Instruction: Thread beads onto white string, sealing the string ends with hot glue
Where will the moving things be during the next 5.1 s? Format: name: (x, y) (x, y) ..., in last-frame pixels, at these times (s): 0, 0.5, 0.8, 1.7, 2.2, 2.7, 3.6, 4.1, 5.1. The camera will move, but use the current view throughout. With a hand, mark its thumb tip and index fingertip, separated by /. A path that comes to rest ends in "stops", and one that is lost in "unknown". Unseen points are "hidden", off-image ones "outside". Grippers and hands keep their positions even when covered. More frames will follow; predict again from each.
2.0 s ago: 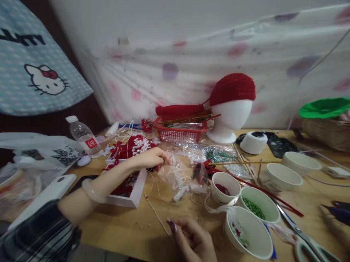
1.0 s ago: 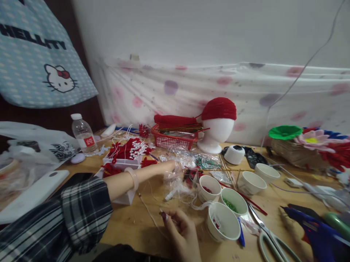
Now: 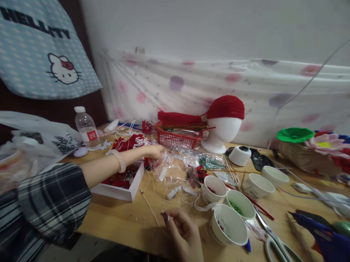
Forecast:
white string: (160, 227) (160, 227) (160, 227) (161, 227) (164, 220) (164, 204) (164, 210) stops
right hand: (165, 214)/(160, 218) (163, 214)/(160, 222) (163, 215)/(159, 223) (167, 214)/(162, 221) (170, 203)/(166, 208) (162, 205)/(164, 217) (160, 212)/(164, 222) (160, 211)/(168, 227) (160, 210)/(168, 222)

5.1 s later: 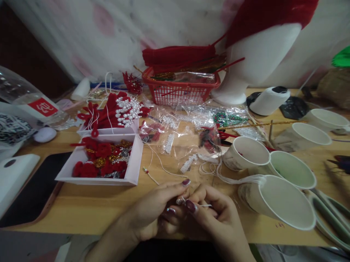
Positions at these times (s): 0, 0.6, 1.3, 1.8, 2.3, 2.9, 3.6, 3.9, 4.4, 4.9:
white string: (185, 202) (188, 206) (188, 213) (188, 215) (187, 210) (187, 207) (185, 208) (186, 200) stops
left hand: (193, 182)/(183, 201) (193, 187)/(169, 215) (192, 189)/(171, 220) (196, 193)/(169, 223) (193, 190)/(169, 219) (194, 185)/(174, 216) (192, 183)/(173, 215) (187, 176)/(172, 206) (186, 177)/(174, 210) (191, 182)/(170, 213)
right hand: (179, 209)/(192, 213) (191, 205)/(196, 217) (191, 215)/(196, 225) (190, 215)/(193, 223) (190, 207)/(196, 220) (188, 206)/(196, 218) (180, 212)/(191, 217) (185, 203)/(184, 198) (189, 202)/(184, 205) (189, 202)/(187, 209)

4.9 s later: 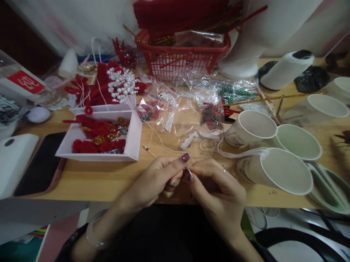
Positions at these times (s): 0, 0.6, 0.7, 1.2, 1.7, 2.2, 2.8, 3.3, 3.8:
white string: (186, 169) (184, 171) (184, 170) (184, 169) (184, 182) (186, 164) (189, 185) (203, 186) (176, 200)
left hand: (192, 154)/(170, 182) (192, 153)/(172, 185) (191, 154)/(171, 185) (188, 152)/(170, 181) (175, 147)/(170, 159) (202, 179)/(201, 172) (203, 192)/(198, 184) (217, 191)/(211, 189) (184, 166)/(177, 181)
right hand: (189, 173)/(186, 178) (186, 174)/(185, 177) (185, 176)/(184, 172) (187, 172)/(186, 171) (196, 163)/(194, 166) (191, 162)/(191, 160) (195, 178)/(196, 169) (212, 161)/(204, 155) (232, 187)/(224, 182)

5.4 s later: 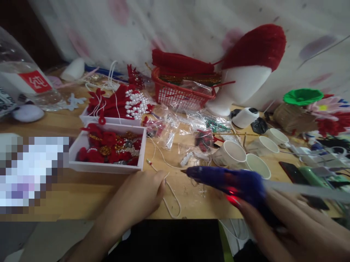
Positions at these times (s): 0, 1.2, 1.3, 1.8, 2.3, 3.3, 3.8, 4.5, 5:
white string: (174, 198) (174, 197) (173, 197) (173, 197) (174, 197) (174, 198) (174, 198) (173, 199) (185, 191)
blue hot glue gun: (232, 183) (191, 167) (190, 167) (192, 167) (195, 169) (192, 170) (192, 174) outside (322, 182)
left hand: (161, 180)/(159, 191) (160, 180)/(159, 189) (160, 181)/(158, 190) (160, 180)/(160, 189) (160, 181)/(159, 191) (158, 183)/(159, 191) (160, 181)/(158, 190) (162, 180)/(156, 192) (193, 159)/(183, 159)
right hand: (231, 198)/(229, 187) (203, 177)/(198, 170) (204, 177)/(199, 171) (204, 177)/(199, 171) (207, 178)/(202, 171) (203, 181)/(201, 176) (202, 179)/(198, 173) (343, 196)/(338, 194) (303, 180)/(309, 180)

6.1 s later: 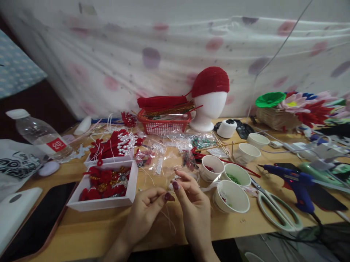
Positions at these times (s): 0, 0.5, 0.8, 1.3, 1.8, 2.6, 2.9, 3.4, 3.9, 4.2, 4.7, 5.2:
white string: (168, 217) (168, 219) (169, 221) (165, 217) (165, 217) (168, 222) (169, 220) (172, 209) (172, 212) (171, 217) (169, 213) (169, 218)
small silver beads: hidden hidden hidden hidden hidden hidden hidden hidden hidden (164, 185) (164, 192) (163, 190)
left hand: (170, 192)/(175, 199) (169, 194)/(172, 203) (167, 197)/(169, 205) (159, 190)/(162, 197) (162, 191)/(165, 194) (165, 188)/(167, 182) (178, 188)/(179, 191) (179, 187)/(178, 191) (179, 185)/(178, 189) (161, 176)/(170, 167) (166, 181)/(168, 169) (162, 178)/(171, 171)
right hand: (174, 181)/(172, 189) (175, 184)/(173, 193) (174, 185)/(174, 196) (189, 196)/(188, 210) (222, 239)/outside (176, 192)/(174, 200) (176, 195)/(171, 196) (176, 194)/(170, 190) (182, 196)/(176, 189) (181, 200)/(177, 198) (180, 199)/(176, 198) (179, 198)/(176, 198)

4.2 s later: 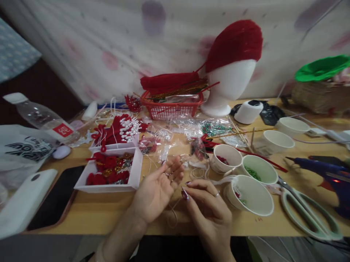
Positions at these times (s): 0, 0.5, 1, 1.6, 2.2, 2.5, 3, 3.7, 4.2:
white string: (173, 211) (172, 207) (171, 212) (173, 207) (173, 214) (174, 216) (177, 215) (177, 212) (182, 183)
small silver beads: (168, 175) (168, 181) (168, 179) (168, 189) (171, 189) (174, 192) (172, 182) (178, 179) (180, 179)
left hand: (166, 165)/(176, 156) (171, 171)/(174, 157) (167, 166)/(177, 160) (170, 172)/(176, 165) (173, 174)/(178, 163) (172, 165)/(175, 172) (175, 176)/(170, 182) (179, 174)/(179, 176) (180, 176)/(179, 177)
right hand: (186, 193)/(182, 192) (185, 192)/(181, 192) (184, 190)/(180, 192) (181, 193)/(177, 195) (185, 194)/(179, 195) (186, 193)/(181, 192) (188, 185)/(181, 185) stops

